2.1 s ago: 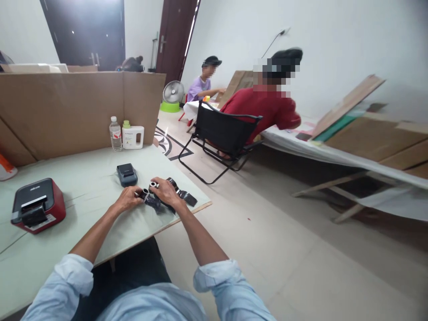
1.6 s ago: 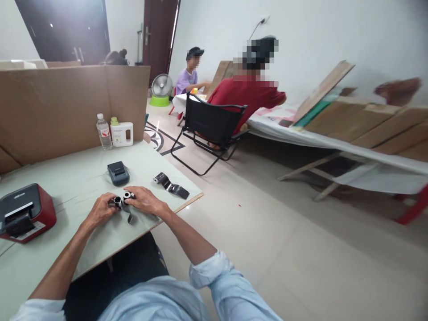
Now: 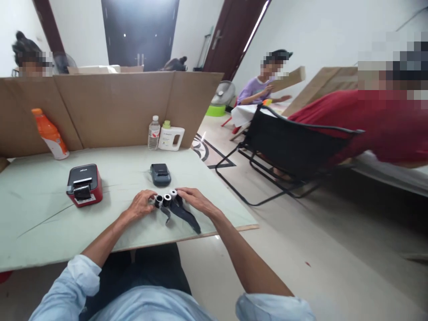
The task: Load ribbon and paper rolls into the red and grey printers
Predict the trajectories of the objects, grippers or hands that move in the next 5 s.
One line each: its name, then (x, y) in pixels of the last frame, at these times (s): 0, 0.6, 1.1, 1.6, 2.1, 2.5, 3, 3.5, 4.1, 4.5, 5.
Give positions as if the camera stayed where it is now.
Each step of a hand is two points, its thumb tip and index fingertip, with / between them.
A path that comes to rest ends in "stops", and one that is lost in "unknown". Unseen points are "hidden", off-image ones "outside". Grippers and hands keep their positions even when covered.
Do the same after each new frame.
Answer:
red and black label printer: (84, 185) (84, 185) (86, 186) (113, 183) stops
left hand: (152, 207)/(158, 198) (84, 186)/(77, 176) (84, 190)/(82, 186) (116, 196)/(108, 181) (101, 183)/(102, 175) (101, 179)/(103, 171) stops
right hand: (176, 191)/(172, 193) (117, 200)/(118, 181) unknown

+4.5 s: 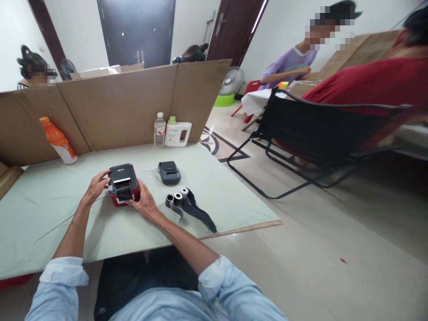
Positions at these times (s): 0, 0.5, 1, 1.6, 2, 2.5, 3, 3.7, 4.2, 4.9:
left hand: (111, 179)/(112, 171) (110, 179)/(111, 173) (111, 182)/(111, 175) (113, 184)/(110, 174) (116, 184)/(110, 174) (114, 191)/(114, 181) (122, 195)/(118, 182) (120, 190)/(120, 185) (117, 199)/(117, 185) (119, 199)/(118, 186)
right hand: (125, 200)/(134, 178) (125, 200)/(134, 178) (125, 199)/(135, 179) (126, 199)/(135, 178) (127, 198)/(135, 178) (126, 198)/(135, 178) (126, 198)/(135, 178) (126, 194)/(132, 174) (131, 188)/(122, 181) (133, 190)/(123, 185)

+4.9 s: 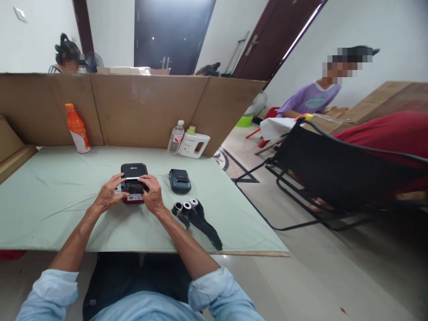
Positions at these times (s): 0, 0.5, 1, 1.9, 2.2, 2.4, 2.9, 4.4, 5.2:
red and black label printer: (134, 182) (134, 182) (134, 182) (134, 182) (134, 182) (134, 181) (135, 181) (140, 174) (140, 174)
black ribbon roll with wide tail: hidden hidden hidden hidden hidden hidden hidden (133, 167) (175, 167)
left hand: (128, 194)/(129, 181) (127, 193)/(127, 174) (126, 197)/(127, 173) (128, 197)/(126, 172) (127, 194)/(126, 176) (125, 193)/(126, 183) (124, 192)/(125, 184) (136, 175)/(136, 172) (178, 170)/(179, 166)
right hand: (143, 188)/(135, 181) (143, 190)/(135, 183) (143, 191)/(134, 184) (142, 192)/(134, 184) (143, 191)/(135, 184) (143, 192)/(134, 184) (142, 195)/(134, 189) (138, 159)/(135, 163) (227, 168)/(222, 171)

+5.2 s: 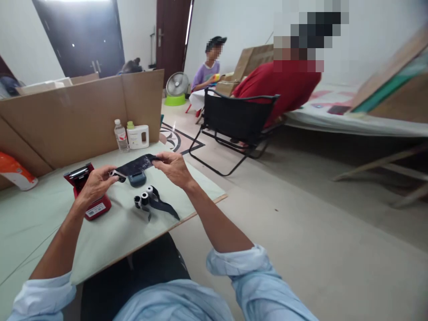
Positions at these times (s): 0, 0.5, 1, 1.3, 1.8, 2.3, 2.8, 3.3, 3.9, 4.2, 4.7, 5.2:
black ribbon roll with white core: (145, 198) (145, 198) (145, 198) (145, 198) (145, 196) (143, 194) (135, 187) (90, 188) (85, 194) stops
black ribbon roll with wide tail: (119, 175) (159, 178) (162, 188) stops
left hand: (118, 178)/(121, 173) (155, 179)/(164, 176) (143, 187)/(148, 178) (141, 200)/(141, 192) (145, 200)/(148, 192) (143, 198)/(147, 193) (138, 191)/(139, 186) (93, 192)/(92, 183) (84, 199)/(87, 193) (85, 200)/(90, 193) (87, 199)/(90, 200) (86, 200)/(88, 204)
right hand: (151, 161)/(151, 164) (193, 192)/(190, 192) (192, 208)/(191, 202) (188, 215)/(185, 208) (167, 211)/(162, 204) (168, 209)/(163, 205) (164, 195)/(160, 197) (115, 187)/(114, 190) (93, 188)/(88, 191) stops

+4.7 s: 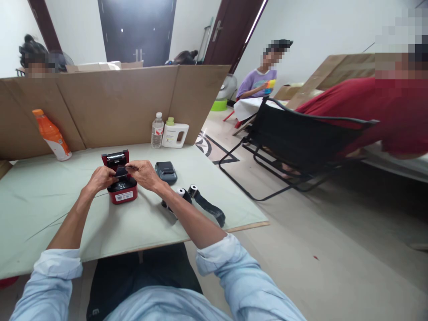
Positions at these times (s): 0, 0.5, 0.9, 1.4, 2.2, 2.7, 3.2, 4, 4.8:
black ribbon roll with white core: (119, 173) (119, 174) (119, 172) (117, 170) (119, 183) (118, 184) (118, 187) hidden hidden
left hand: (116, 180)/(118, 181) (115, 180)/(116, 184) (115, 178)/(119, 179) (116, 178)/(117, 177) (117, 183)/(123, 185) (102, 165)/(103, 153) (107, 172)/(109, 165) (115, 198)/(111, 178) (116, 196)/(111, 178)
right hand: (128, 168)/(122, 171) (126, 170)/(120, 172) (125, 168)/(120, 170) (124, 167)/(118, 169) (122, 183)/(117, 181) (121, 189)/(118, 186) (124, 193)/(118, 191) (125, 195)/(128, 172) (125, 194)/(129, 173)

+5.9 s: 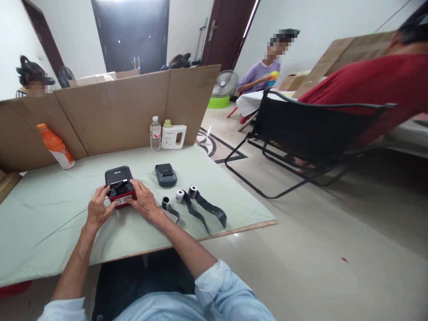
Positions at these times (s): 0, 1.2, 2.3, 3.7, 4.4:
left hand: (117, 199)/(112, 187) (119, 202)/(110, 188) (122, 201)/(113, 187) (123, 204)/(115, 187) (123, 206)/(114, 188)

